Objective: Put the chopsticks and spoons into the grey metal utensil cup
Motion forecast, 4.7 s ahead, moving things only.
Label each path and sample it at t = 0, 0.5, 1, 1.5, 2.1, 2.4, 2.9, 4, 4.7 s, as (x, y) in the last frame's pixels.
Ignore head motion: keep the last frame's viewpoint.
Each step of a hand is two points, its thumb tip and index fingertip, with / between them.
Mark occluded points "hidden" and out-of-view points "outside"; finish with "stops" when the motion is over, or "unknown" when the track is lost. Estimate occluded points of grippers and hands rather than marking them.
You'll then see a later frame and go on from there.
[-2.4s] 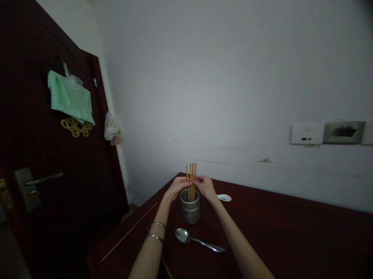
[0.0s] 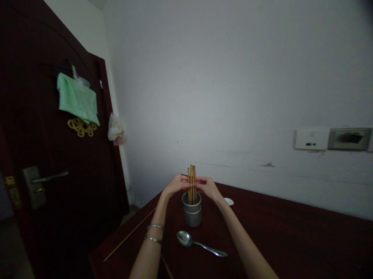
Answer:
wooden chopstick: (192, 184) (192, 185) (191, 181) (190, 176) (181, 162) (187, 166) (219, 220) (229, 244) (225, 236)
wooden chopstick: (195, 184) (196, 185) (197, 184) (198, 183) (202, 176) (207, 171) (251, 185) (243, 212) (239, 213)
left hand: (194, 186)/(195, 185) (194, 184)/(195, 184) (194, 178)/(194, 178) (192, 172)/(191, 172) (179, 158)/(180, 156) (184, 157)/(184, 155) (225, 201)/(225, 199) (222, 219)/(219, 209) (208, 176)/(206, 180)
right hand: (192, 184)/(191, 182) (193, 183)/(191, 181) (195, 182)/(192, 180) (197, 179)/(195, 176) (200, 171)/(199, 167) (207, 163)/(207, 158) (249, 170)/(252, 168) (237, 197)/(237, 195) (242, 195)/(240, 193)

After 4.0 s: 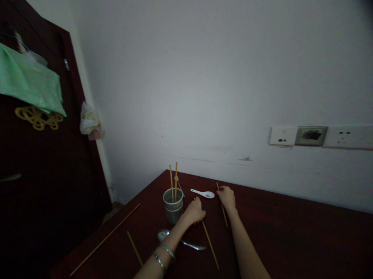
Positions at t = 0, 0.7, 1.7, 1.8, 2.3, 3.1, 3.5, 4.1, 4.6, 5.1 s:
wooden chopstick: (208, 236) (204, 228) stops
wooden chopstick: (172, 184) (172, 184) (171, 185) (171, 185) (169, 177) (171, 179) (174, 180) (178, 177) (168, 170) (154, 188)
wooden chopstick: (176, 182) (176, 182) (175, 183) (176, 183) (173, 175) (174, 177) (176, 177) (182, 174) (185, 172) (197, 174)
left hand: (203, 213)/(201, 203) (191, 174)/(188, 178) (178, 184)/(178, 183) (178, 183)/(178, 184) (176, 172)/(176, 173) (175, 162)/(173, 163) (176, 169)/(177, 166) (181, 167)/(177, 168) (168, 158)/(166, 159) (160, 179)/(157, 181)
right hand: (218, 190)/(218, 188) (223, 188)/(221, 186) (205, 175)/(203, 174) (201, 173)/(199, 173) (189, 173)/(186, 171) (168, 187)/(170, 189) (175, 187)/(172, 187) (181, 183)/(178, 184) (185, 177)/(183, 175) (199, 178)/(199, 179)

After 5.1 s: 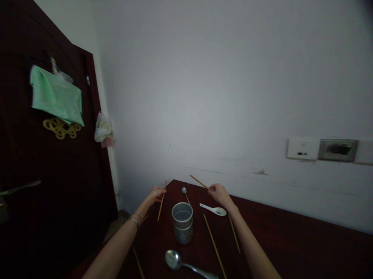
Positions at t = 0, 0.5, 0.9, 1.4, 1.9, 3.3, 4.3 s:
wooden chopstick: (207, 188) (200, 191) (195, 193) (198, 196) stops
left hand: (167, 190)/(165, 192) (168, 200)/(167, 200) (167, 200)/(167, 200) (166, 194)/(165, 195) (181, 164)/(184, 163) outside/(292, 268) outside/(291, 268)
right hand: (209, 192)/(208, 193) (204, 192)/(203, 193) (199, 193)/(197, 193) (217, 190)/(215, 187) (261, 210)/(256, 199) outside outside

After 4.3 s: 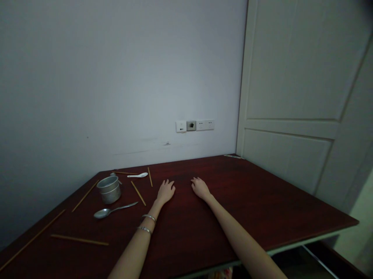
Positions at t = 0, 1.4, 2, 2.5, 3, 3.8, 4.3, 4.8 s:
wooden chopstick: (33, 239) (33, 239) (33, 239) (36, 236) (94, 211) (164, 179) (171, 194) (171, 195)
wooden chopstick: (79, 239) (79, 239) (79, 239) (82, 242) (99, 214) (182, 176) (177, 188) (175, 194)
left hand: (174, 186)/(173, 182) (82, 175)/(87, 170) (55, 225)/(50, 228) (53, 226)/(50, 228) unknown
right hand: (193, 184)/(191, 181) (93, 226)/(95, 225) (77, 250)/(87, 237) (85, 241)/(86, 239) (103, 215)/(104, 215) (180, 176)/(180, 176) (175, 188)/(177, 188) (170, 193)/(174, 192)

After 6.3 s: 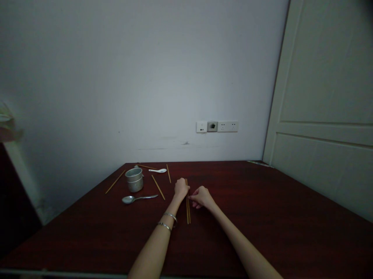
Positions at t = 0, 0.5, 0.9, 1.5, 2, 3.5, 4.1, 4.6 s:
wooden chopstick: (158, 187) (158, 187) (158, 187) (158, 187) (159, 185) (191, 181) (191, 183) (191, 186)
wooden chopstick: (168, 174) (168, 174) (168, 174) (168, 174) (168, 172) (193, 180) (193, 182) (193, 186)
left hand: (188, 188)/(187, 186) (189, 188)/(187, 186) (185, 174)/(186, 176) (159, 181)/(157, 185) (159, 183)/(157, 184) (190, 174)/(190, 179) (191, 176)/(191, 180) (191, 179)/(191, 181)
right hand: (189, 198)/(192, 200) (191, 195)/(194, 198) (194, 187)/(195, 191) (174, 175)/(173, 176) (167, 177)/(169, 175) (192, 181)/(192, 186) (192, 184)/(192, 188) (189, 184)/(193, 185)

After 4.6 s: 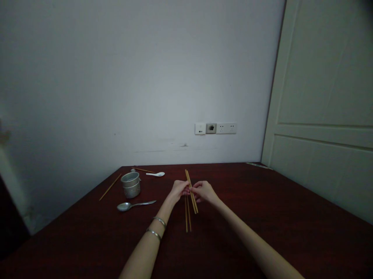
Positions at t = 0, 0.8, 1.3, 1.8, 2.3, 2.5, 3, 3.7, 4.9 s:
wooden chopstick: (191, 191) (193, 197) (193, 207) (193, 206) (193, 207) (192, 206) (192, 206) (194, 203) (194, 203)
wooden chopstick: (192, 191) (195, 197) (195, 207) (194, 206) (195, 206) (194, 206) (194, 206) (196, 202) (196, 202)
left hand: (190, 183)/(191, 186) (193, 187)/(193, 191) (182, 184)/(183, 189) (186, 191)/(184, 194) (186, 193)/(183, 193) (186, 193)/(184, 193) (186, 193)/(184, 193) (160, 145)/(159, 151) (113, 188)/(108, 189)
right hand: (189, 188)/(192, 189) (189, 196)/(193, 193) (191, 207)/(194, 201) (193, 207)/(193, 201) (193, 207)/(195, 201) (192, 206)/(193, 200) (192, 206)/(193, 201) (186, 173)/(185, 175) (148, 171)/(149, 170)

